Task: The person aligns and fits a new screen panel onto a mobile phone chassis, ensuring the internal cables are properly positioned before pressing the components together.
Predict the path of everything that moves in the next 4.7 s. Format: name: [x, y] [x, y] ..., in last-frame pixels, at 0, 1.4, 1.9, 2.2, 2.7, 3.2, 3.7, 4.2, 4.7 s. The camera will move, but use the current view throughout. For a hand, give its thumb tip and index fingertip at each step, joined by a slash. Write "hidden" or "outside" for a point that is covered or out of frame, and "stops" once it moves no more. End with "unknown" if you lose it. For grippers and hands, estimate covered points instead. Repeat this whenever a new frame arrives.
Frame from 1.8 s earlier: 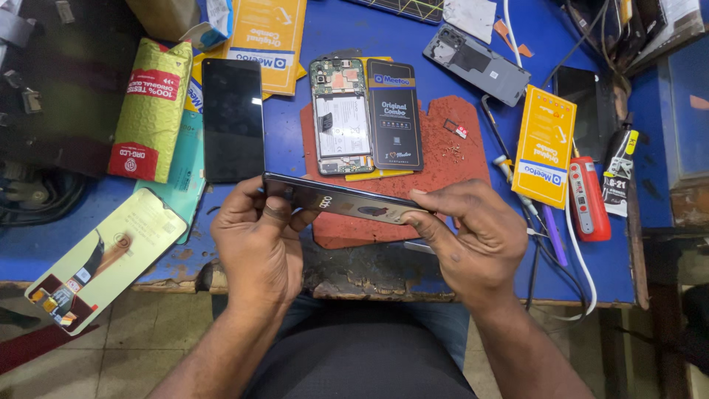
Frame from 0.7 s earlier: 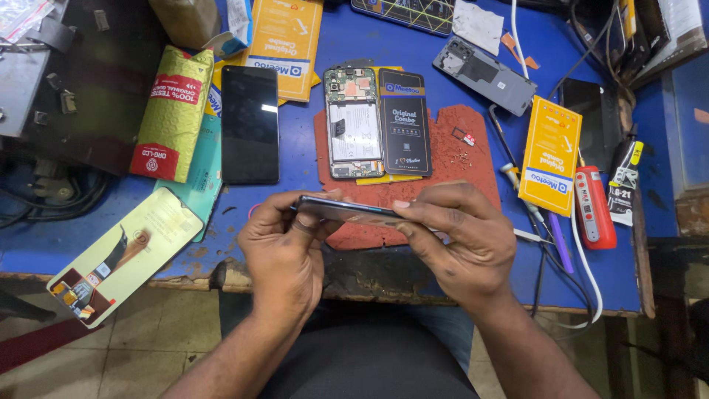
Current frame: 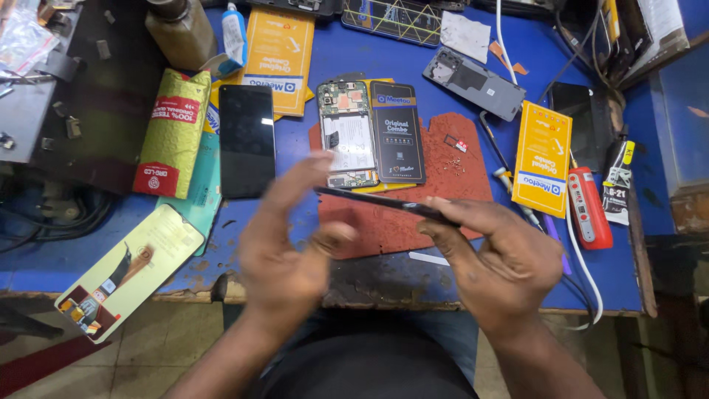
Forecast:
smartphone with new screen panel: [388, 206] [378, 221] [379, 222] [379, 222] [349, 217] [322, 210] [314, 207] [309, 208] [321, 206]
left hand: [351, 222]/[321, 165] [393, 225]/[392, 202] [391, 227]/[389, 207] [387, 234]/[388, 213] [359, 226]/[352, 206] [310, 204]/[296, 188] [273, 196]/[261, 175] [241, 184]/[241, 169] [286, 192]/[277, 179]
right hand: [429, 223]/[446, 201] [420, 229]/[439, 202] [417, 230]/[434, 208] [416, 232]/[427, 215] [387, 231]/[399, 217] [371, 230]/[378, 216] [378, 236]/[385, 217] [377, 250]/[392, 236] [386, 245]/[402, 206]

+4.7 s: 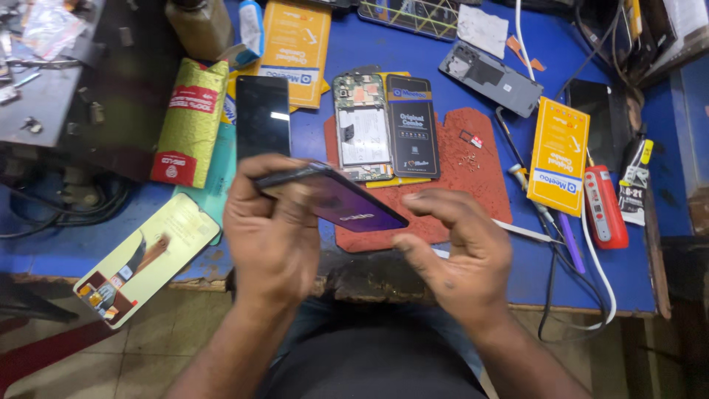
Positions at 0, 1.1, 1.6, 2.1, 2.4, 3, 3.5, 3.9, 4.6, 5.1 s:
smartphone with new screen panel: [336, 199] [389, 222] [391, 223] [380, 224] [386, 222] [394, 229] [400, 232] [394, 234] [384, 208] [402, 201]
left hand: [301, 184]/[292, 171] [356, 218]/[372, 201] [358, 214]/[371, 203] [383, 221]/[374, 207] [402, 240]/[381, 201] [366, 245]/[367, 221] [364, 245]/[361, 217] [370, 234]/[372, 214] [353, 184]/[360, 162] [327, 187]/[333, 156]
right hand: [398, 241]/[415, 202] [426, 222]/[442, 201] [420, 226]/[435, 202] [408, 230]/[424, 204] [423, 220]/[436, 200] [436, 228]/[439, 189] [446, 239]/[450, 215] [435, 245]/[431, 217] [415, 231]/[415, 204] [437, 218]/[447, 199]

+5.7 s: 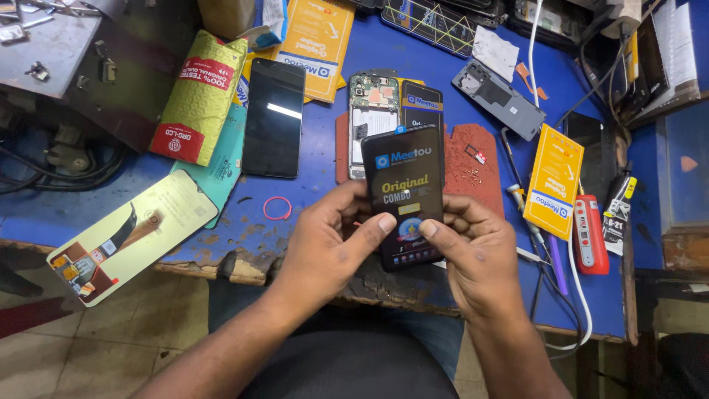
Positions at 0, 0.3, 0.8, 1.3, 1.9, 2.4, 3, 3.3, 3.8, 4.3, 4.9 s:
smartphone with new screen panel: [405, 197] [398, 204] [397, 223] [393, 228] [427, 149] [432, 73] [426, 71] [427, 77] [414, 73] [406, 68] [426, 73]
left hand: [389, 220]/[391, 197] [384, 218]/[387, 204] [347, 222]/[344, 180] [361, 258]/[371, 182] [353, 132]/[393, 124] [392, 25]/[475, 52] [394, 22]/[464, 67] [397, 27]/[464, 73] [377, 18]/[453, 61] [366, 13]/[445, 51] [394, 23]/[461, 70]
right hand: [428, 227]/[430, 200] [421, 233]/[424, 206] [414, 243]/[413, 228] [408, 263]/[405, 238] [448, 183]/[459, 142] [446, 110]/[478, 55] [489, 102]/[492, 86] [489, 103]/[488, 92] [486, 108]/[486, 97] [473, 118]/[475, 108] [474, 117]/[477, 109]

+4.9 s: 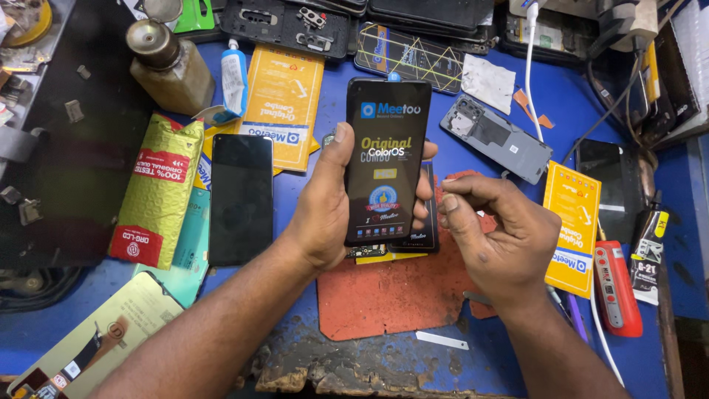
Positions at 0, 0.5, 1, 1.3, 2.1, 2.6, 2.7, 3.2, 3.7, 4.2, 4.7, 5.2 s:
smartphone with new screen panel: [384, 162] [389, 166] [398, 171] [398, 170] [396, 168] [402, 172] [403, 172] [400, 167] [405, 169] [407, 167] [411, 175] [418, 179]
left hand: [337, 120]/[427, 149] [344, 125]/[433, 154] [355, 133]/[436, 162] [355, 132]/[435, 160] [434, 211]/[362, 92] [423, 203]/[371, 90] [422, 203]/[373, 91] [406, 198]/[361, 75] [412, 196]/[362, 88] [414, 189]/[369, 94] [425, 200]/[380, 105] [434, 213]/[383, 103]
right hand: [450, 195]/[452, 186] [450, 194]/[454, 186] [452, 192]/[459, 183] [453, 193]/[458, 181] [412, 230]/[421, 185] [429, 233]/[428, 170] [434, 230]/[429, 170] [437, 212]/[443, 169] [423, 221]/[432, 197] [424, 225]/[439, 205] [424, 221]/[437, 207] [439, 209]/[457, 201]

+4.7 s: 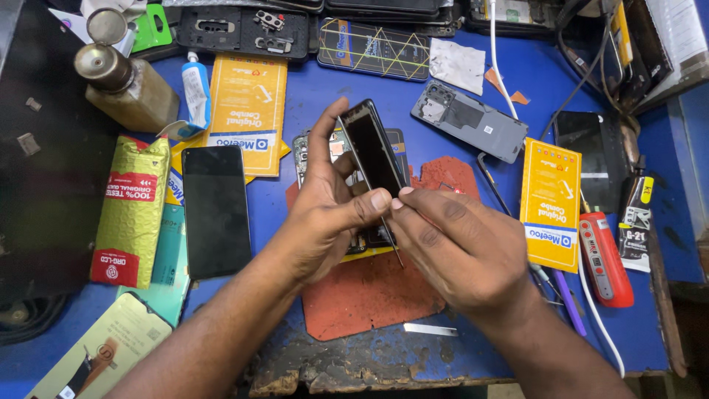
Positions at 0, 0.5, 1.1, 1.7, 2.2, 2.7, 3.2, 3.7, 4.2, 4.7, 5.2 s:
smartphone with new screen panel: [374, 172] [383, 175] [369, 182] [359, 171] [354, 175] [374, 179] [378, 184] [376, 195] [374, 199] [368, 196] [403, 161]
clear plastic film: hidden [390, 182] [508, 93] [458, 127] [418, 155] stops
left hand: [389, 196]/[340, 101] [399, 209]/[342, 99] [389, 198]/[317, 86] [370, 183]/[302, 80] [396, 193]/[294, 84] [344, 153]/[343, 118] [349, 164]/[346, 130] [354, 171]/[347, 139] [356, 167]/[351, 137] [352, 158]/[348, 132] [388, 192]/[387, 158]
right hand: [391, 218]/[401, 203] [408, 203]/[424, 194] [511, 139]/[529, 148] [527, 140]/[531, 133] [387, 237]/[396, 177] [404, 210]/[397, 178] [403, 208]/[395, 183] [401, 216]/[396, 196] [400, 221]/[395, 201] [390, 232]/[383, 194] [411, 203]/[409, 165]

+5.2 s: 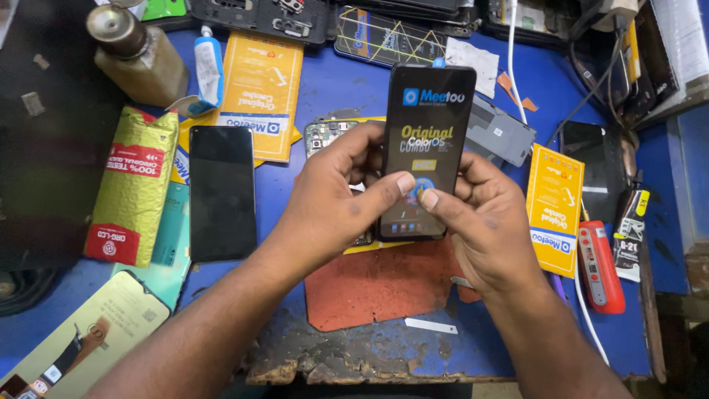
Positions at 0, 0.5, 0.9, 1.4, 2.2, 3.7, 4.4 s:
smartphone with new screen panel: [423, 153] [426, 149] [424, 148] [426, 143] [406, 159] [380, 176] [379, 175]
left hand: [407, 182]/[408, 149] [408, 188]/[408, 166] [404, 187]/[406, 165] [407, 201]/[410, 158] [346, 124]/[411, 143] [330, 121]/[421, 136] [328, 121]/[418, 135]
right hand: [427, 195]/[426, 157] [432, 190]/[429, 154] [428, 190]/[427, 158] [434, 185]/[431, 151] [415, 195]/[412, 162] [455, 174]/[455, 170] [448, 178]/[449, 171]

